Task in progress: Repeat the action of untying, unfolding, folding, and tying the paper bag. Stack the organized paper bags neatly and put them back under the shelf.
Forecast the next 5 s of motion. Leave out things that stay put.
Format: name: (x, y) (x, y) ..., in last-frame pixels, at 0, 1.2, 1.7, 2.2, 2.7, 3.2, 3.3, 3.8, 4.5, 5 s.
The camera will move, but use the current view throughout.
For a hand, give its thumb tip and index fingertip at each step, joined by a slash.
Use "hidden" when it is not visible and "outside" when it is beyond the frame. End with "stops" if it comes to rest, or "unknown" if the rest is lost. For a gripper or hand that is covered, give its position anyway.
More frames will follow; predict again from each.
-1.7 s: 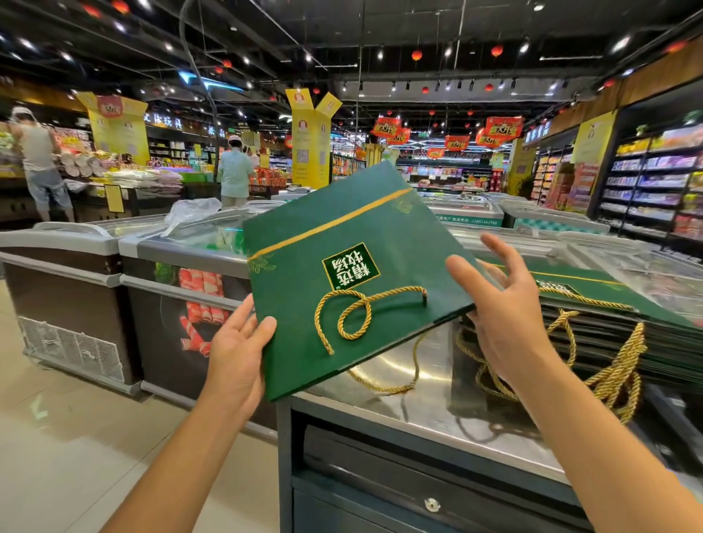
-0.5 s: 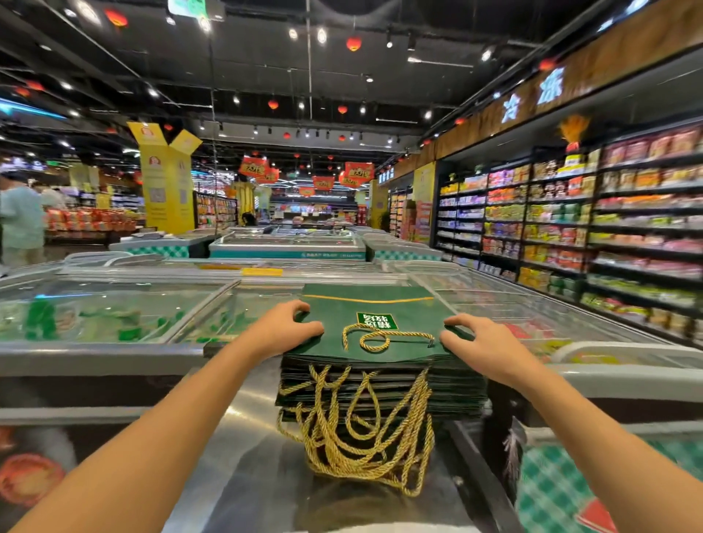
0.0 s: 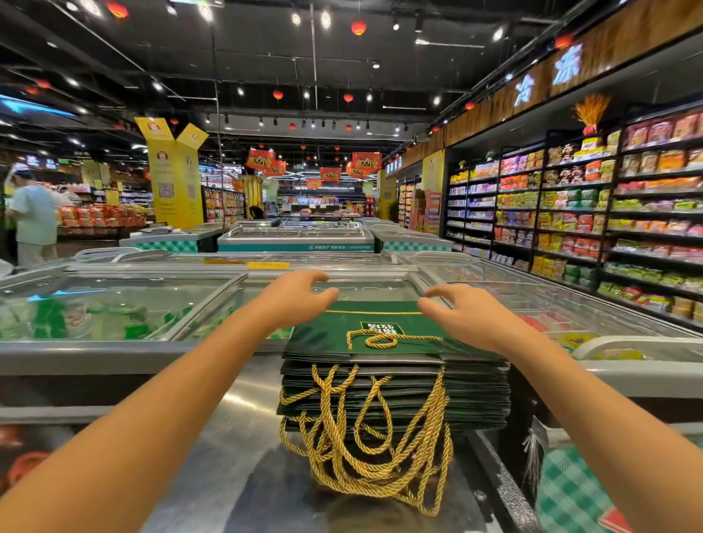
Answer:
single green paper bag with gold rope handles: (382, 330) (382, 330) (382, 330) (382, 330) (382, 330) (382, 330) (382, 330) (382, 330) (383, 322) (333, 298)
stack of large green paper bags: (390, 387) (390, 387) (390, 387) (390, 387) (390, 387) (390, 387) (390, 387) (390, 387) (393, 365) (337, 337)
left hand: (344, 290)/(336, 274) (366, 355)/(359, 335) (326, 312)/(327, 316) (301, 431)/(312, 424) (343, 354)/(353, 349) (320, 308)/(319, 323) (320, 306)/(322, 320) (328, 325)/(322, 310) (328, 327)/(308, 306) (262, 301)/(243, 272)
right hand: (413, 300)/(417, 293) (374, 359)/(386, 338) (412, 323)/(414, 333) (425, 435)/(427, 441) (382, 357)/(384, 358) (379, 329)/(387, 335) (384, 323)/(393, 330) (421, 321)/(426, 314) (421, 309)/(441, 297) (373, 298)/(400, 273)

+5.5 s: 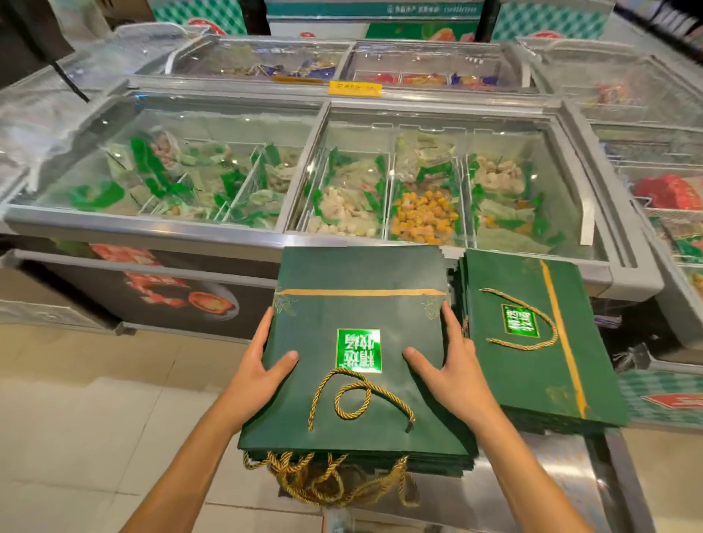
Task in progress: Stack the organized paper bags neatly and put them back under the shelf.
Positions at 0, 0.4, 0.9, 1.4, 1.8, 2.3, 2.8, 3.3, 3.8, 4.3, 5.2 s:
single green paper bag with gold rope handles: (359, 344) (348, 357) (348, 355) (348, 355) (348, 355) (348, 355) (348, 355) (348, 355) (348, 355) (348, 355) hidden
stack of small green paper bags: (538, 335) (538, 335) (538, 335) (538, 335) (538, 335) (533, 335) (533, 335) (543, 331) (562, 339) (568, 327) (353, 331)
left hand: (296, 354)/(276, 306) (294, 368)/(278, 325) (291, 355)/(286, 328) (383, 343)/(383, 325) (467, 340)/(462, 325) (508, 334)/(462, 341) (507, 324)/(496, 345) (534, 327)/(504, 336) (551, 347)/(514, 336) (537, 329)/(532, 341) (312, 323)/(317, 341)
right hand: (407, 349)/(448, 301) (387, 366)/(425, 324) (393, 374)/(403, 354) (470, 371)/(475, 366) (594, 371)/(592, 363) (583, 358)/(593, 332) (580, 355)/(589, 333) (591, 356)/(593, 334) (613, 353)/(596, 343) (628, 330)/(597, 317) (388, 323)/(390, 329)

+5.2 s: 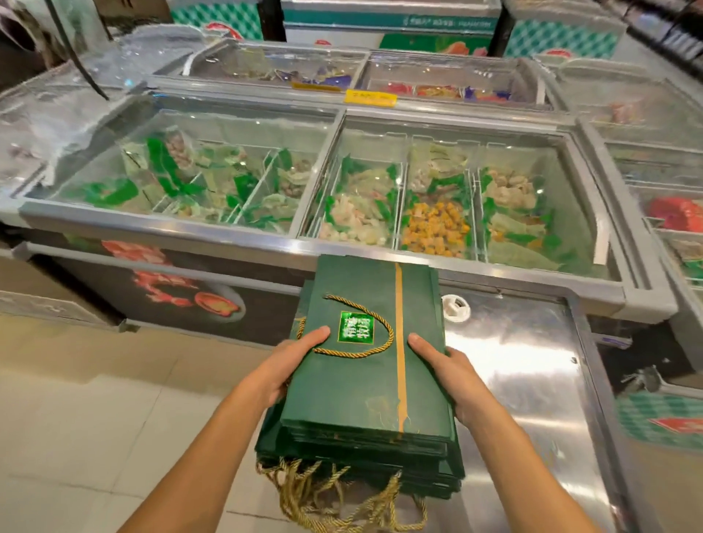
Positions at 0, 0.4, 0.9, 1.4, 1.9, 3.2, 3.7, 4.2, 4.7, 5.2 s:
stack of large green paper bags: (357, 464) (357, 464) (358, 460) (363, 469) outside outside hidden hidden hidden hidden
stack of small green paper bags: (371, 343) (371, 343) (366, 351) (367, 351) (260, 409) hidden hidden hidden hidden hidden
left hand: (332, 333)/(335, 351) (321, 315)/(292, 323) (321, 335)/(326, 352) (322, 338)/(328, 354) (181, 451)/(210, 453) unknown
right hand: (409, 337)/(408, 342) (426, 326)/(444, 334) (413, 339)/(434, 360) (415, 343)/(416, 361) (298, 376)/(305, 385) unknown

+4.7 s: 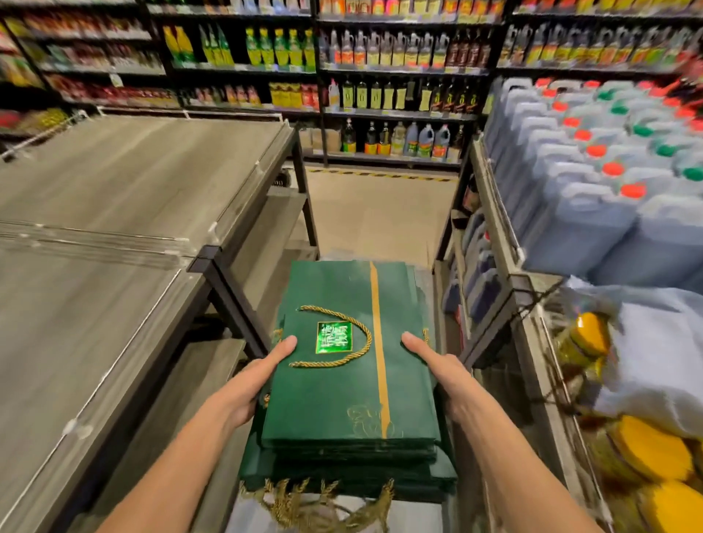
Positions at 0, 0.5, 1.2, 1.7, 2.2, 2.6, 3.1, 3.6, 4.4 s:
stack of large green paper bags: (346, 470) (349, 273) (370, 229) (352, 268) (326, 293) (315, 305) (310, 307) (310, 306) (300, 303)
stack of small green paper bags: (349, 352) (347, 217) (347, 204) (333, 250) (298, 278) (282, 296) (278, 298) (279, 299) (270, 294)
left hand: (300, 338)/(314, 357) (316, 207)/(322, 233) (323, 204)/(320, 223) (318, 249)/(319, 262) (287, 285)/(290, 294) (275, 306)/(280, 310) (269, 309)/(277, 313) (284, 314)/(287, 317) (271, 306)/(277, 312)
right hand: (399, 329)/(401, 350) (376, 201)/(380, 226) (363, 183)/(369, 202) (342, 237)/(345, 246) (301, 260)/(301, 271) (283, 277)/(284, 286) (280, 282)/(284, 286) (293, 283)/(294, 286) (284, 280)/(287, 288)

